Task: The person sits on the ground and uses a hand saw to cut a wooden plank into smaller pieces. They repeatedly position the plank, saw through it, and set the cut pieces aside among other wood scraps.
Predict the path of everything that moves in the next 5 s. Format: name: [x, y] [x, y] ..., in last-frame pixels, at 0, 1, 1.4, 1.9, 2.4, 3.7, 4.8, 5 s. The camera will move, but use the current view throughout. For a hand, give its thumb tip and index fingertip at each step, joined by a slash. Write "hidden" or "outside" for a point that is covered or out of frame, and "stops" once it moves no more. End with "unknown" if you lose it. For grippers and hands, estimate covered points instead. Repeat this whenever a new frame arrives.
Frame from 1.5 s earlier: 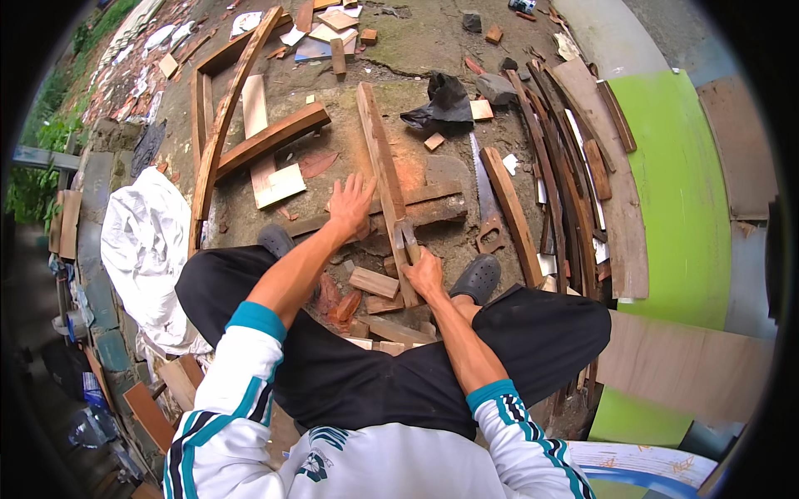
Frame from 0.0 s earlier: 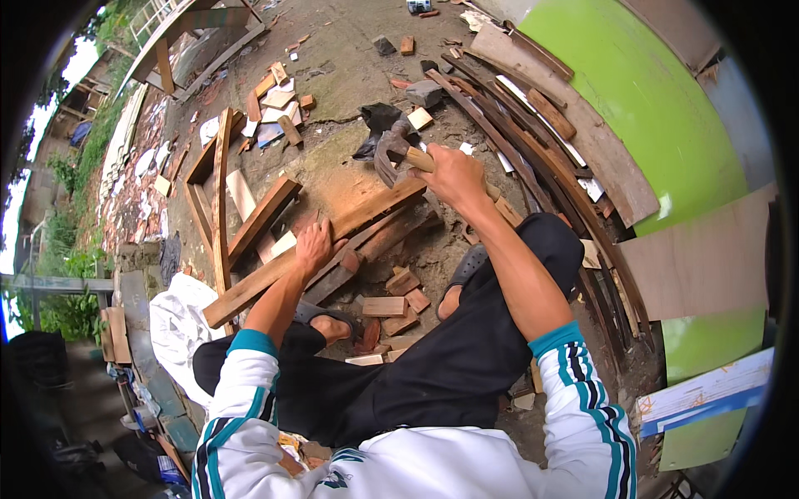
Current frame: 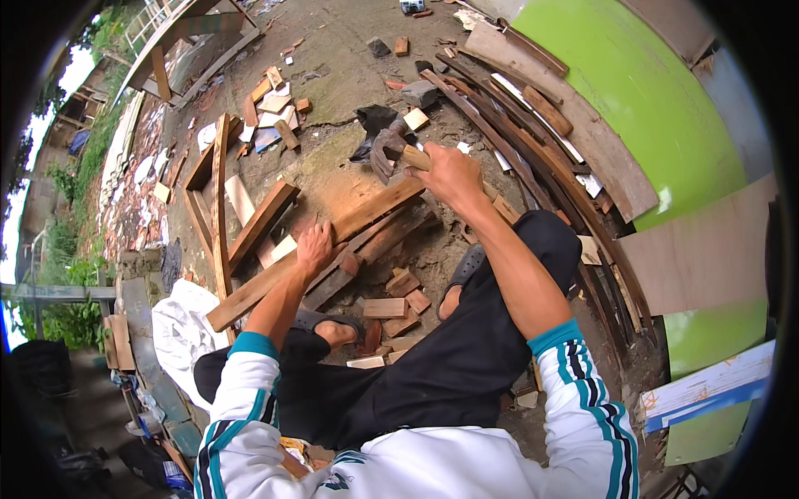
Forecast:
long dark wooden plank: [322, 242] [375, 226] [381, 226] [384, 226] [384, 225] [379, 226] [370, 223] [371, 215]
claw hammer with wooden handle: [413, 157] [433, 210] [379, 161] [418, 214] [449, 252] [417, 209] [435, 220] [431, 215]
left hand: [348, 244]/[326, 224] [378, 253]/[357, 224] [380, 256]/[364, 222] [374, 253]/[367, 220] [374, 256]/[366, 218] [366, 260]/[358, 223] [366, 260]/[349, 222] [362, 257]/[347, 219]
right hand: [409, 176]/[433, 166] [422, 220]/[444, 232] [357, 178]/[372, 180] [407, 227]/[419, 224] [447, 258]/[456, 262] [401, 215]/[410, 216] [447, 229]/[452, 226] [444, 227]/[448, 222]

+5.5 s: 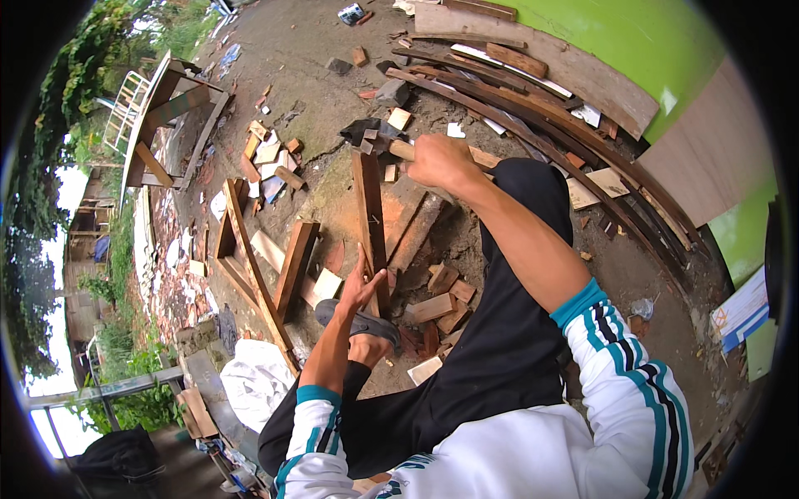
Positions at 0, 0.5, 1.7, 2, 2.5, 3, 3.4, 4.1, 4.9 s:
long dark wooden plank: [372, 231] [374, 218] [332, 261] [306, 290] [274, 328] [245, 308] [245, 303] [257, 307] [298, 317]
claw hammer with wooden handle: [402, 150] [399, 156] [420, 192] [423, 220] [424, 211] [403, 243] [409, 232] [396, 222] [429, 221]
left hand: [385, 270]/[358, 241] [380, 239]/[378, 225] [282, 348]/[284, 313] [244, 376]/[240, 338] [231, 376]/[229, 343] [219, 336]/[236, 309] [213, 329]/[233, 307] [214, 336]/[232, 316] [233, 381]/[227, 342]
right hand: [413, 170]/[427, 167] [359, 170]/[395, 178] [402, 149]/[406, 170] [397, 191]/[404, 210] [412, 220]/[426, 224] [408, 253]/[415, 246] [411, 245]/[421, 241] [394, 241]/[405, 237] [418, 230]/[428, 234]

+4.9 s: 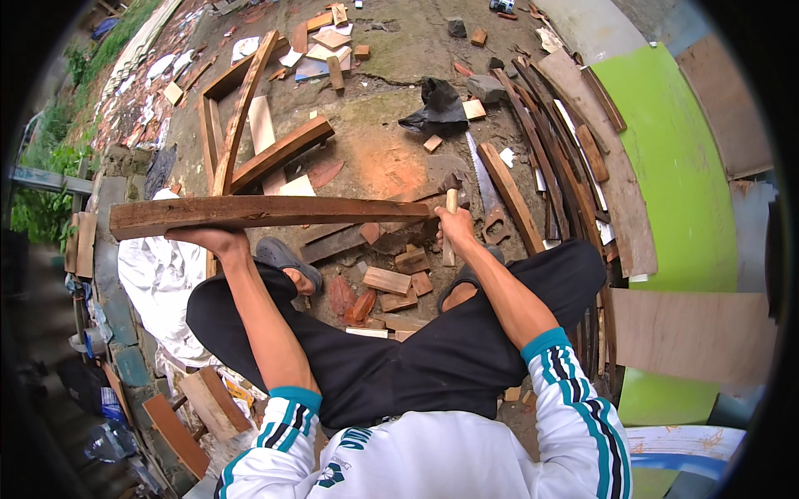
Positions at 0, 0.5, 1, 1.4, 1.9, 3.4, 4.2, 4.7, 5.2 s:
long dark wooden plank: [281, 211] [323, 212] [418, 192] [475, 198] [463, 178] [446, 234] [442, 221] stops
claw hammer with wooden handle: [451, 210] [457, 209] [521, 167] [556, 137] [566, 126] [496, 222] [468, 246] [478, 245] [469, 239]
small reddish wood block: [371, 232] [371, 232] [371, 232] [371, 232] [371, 232] [371, 232] [369, 229] [427, 207] [430, 206]
left hand: [163, 242]/[179, 188] [193, 273]/[220, 244] [303, 245]/[311, 231] [356, 199]/[348, 192] [475, 199]/[452, 145] [452, 232]/[433, 211] [390, 233]/[369, 226] [422, 205]/[417, 204] [427, 208]/[421, 205]
right hand: [437, 210]/[441, 219] [460, 177]/[453, 199] [530, 132]/[517, 134] [532, 106]/[534, 97] [538, 108]/[530, 110] [475, 225]/[477, 233] [448, 244]/[453, 255] [468, 243]/[469, 240] [465, 215]/[469, 215]

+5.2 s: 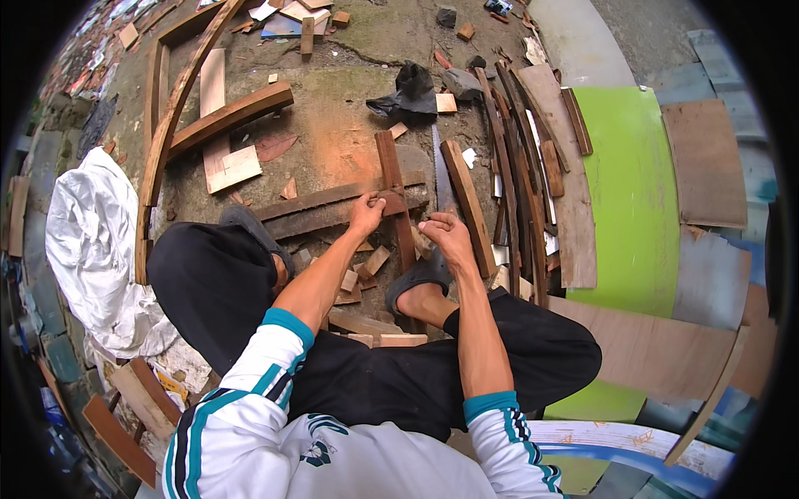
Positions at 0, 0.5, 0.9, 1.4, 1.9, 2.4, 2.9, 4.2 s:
claw hammer with wooden handle: [431, 243] [427, 243] [428, 242] [468, 205] [423, 184] [409, 172] [403, 169] [402, 174]
left hand: [385, 200]/[377, 195] [385, 203]/[377, 198] [387, 202]/[379, 197] [391, 202]/[384, 197] [393, 201]/[385, 198] [397, 203]/[390, 204] [397, 204]/[390, 205] [396, 201]/[393, 199]
right hand: [432, 219]/[433, 218] [412, 250]/[426, 237] [413, 239]/[427, 231] [476, 200]/[480, 202] [425, 126]/[426, 146] [391, 121]/[399, 137] [387, 122]/[394, 140] [391, 130]/[394, 143]

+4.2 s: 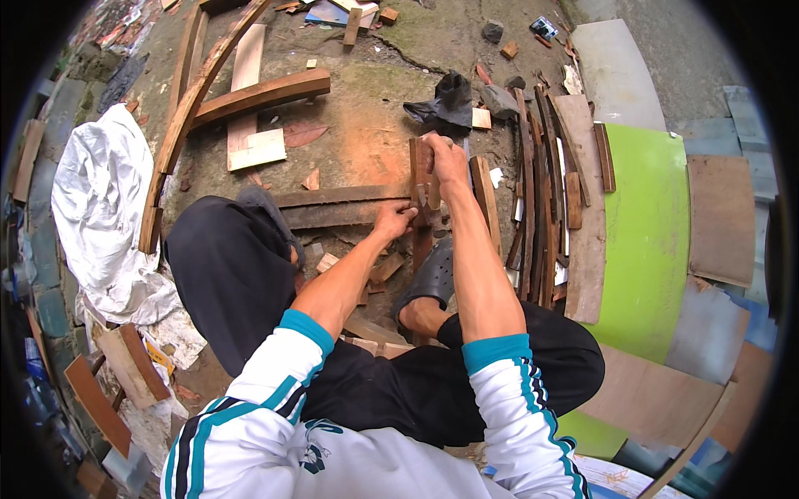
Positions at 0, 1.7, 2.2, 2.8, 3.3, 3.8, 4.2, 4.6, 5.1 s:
claw hammer with wooden handle: [431, 185] [411, 222] [415, 215] [416, 210] [388, 221] [392, 221] [405, 216] [416, 225] [412, 227]
short thick light-brown plank: [487, 210] [487, 210] [487, 210] [487, 210] [485, 214] [483, 210] [492, 170] [404, 196] [407, 140]
small reddish wood block: [417, 216] [391, 224] [354, 240] hidden hidden hidden hidden hidden hidden
left hand: [416, 209]/[414, 206] [392, 223]/[384, 215] [348, 249]/[353, 234] [418, 205]/[421, 194] [416, 217]/[403, 228] [417, 217]/[406, 229] [427, 213]/[415, 225] [431, 218]/[419, 223] [426, 226]/[414, 229]
right hand: [427, 137]/[428, 151] [417, 216]/[416, 221] [421, 193]/[419, 205] [402, 221]/[405, 210] [480, 259]/[505, 252] [482, 257]/[498, 254] [504, 231]/[523, 220] [493, 211]/[499, 179] [492, 200]/[500, 166]

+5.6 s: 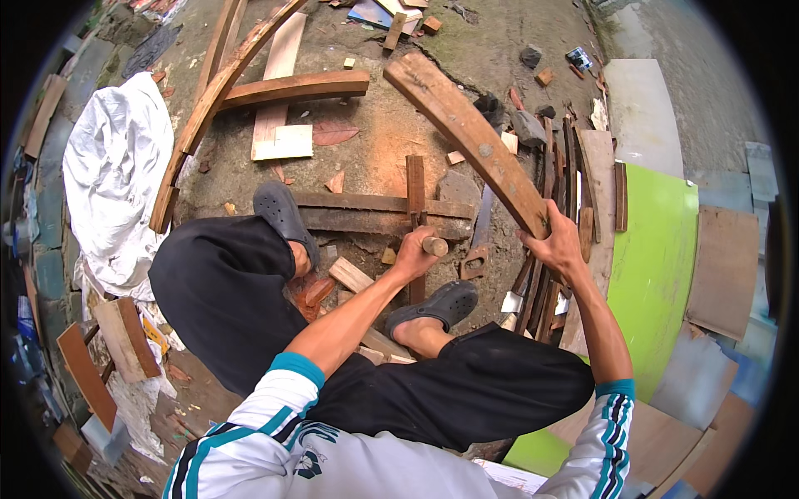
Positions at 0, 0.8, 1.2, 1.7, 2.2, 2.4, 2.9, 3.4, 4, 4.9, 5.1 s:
claw hammer with wooden handle: [429, 242] [426, 252] [423, 255] [421, 257] [416, 255] [404, 274] [413, 263] [417, 270] [415, 271] [322, 232] [332, 226]
short thick light-brown plank: [474, 140] [469, 123] [419, 210] [429, 201] [464, 148] [419, 255] [422, 196] [423, 222] [448, 210] [503, 229] [504, 251]
left hand: [443, 246]/[431, 246] [441, 253]/[430, 253] [437, 255]/[427, 255] [432, 261]/[425, 258] [431, 255]/[421, 254] [427, 259]/[417, 257] [428, 260]/[420, 259] [429, 265]/[424, 264] [429, 269]/[419, 268] [333, 214]/[332, 229] [336, 211]/[337, 229]
right hand: [518, 237]/[537, 209] [505, 236]/[521, 209] [500, 266]/[506, 231] [501, 272]/[510, 236] [507, 261]/[525, 226] [497, 281]/[503, 243] [501, 266]/[510, 229] [500, 284]/[501, 249] [504, 294]/[511, 258] [495, 274]/[521, 263] [472, 258]/[490, 242]

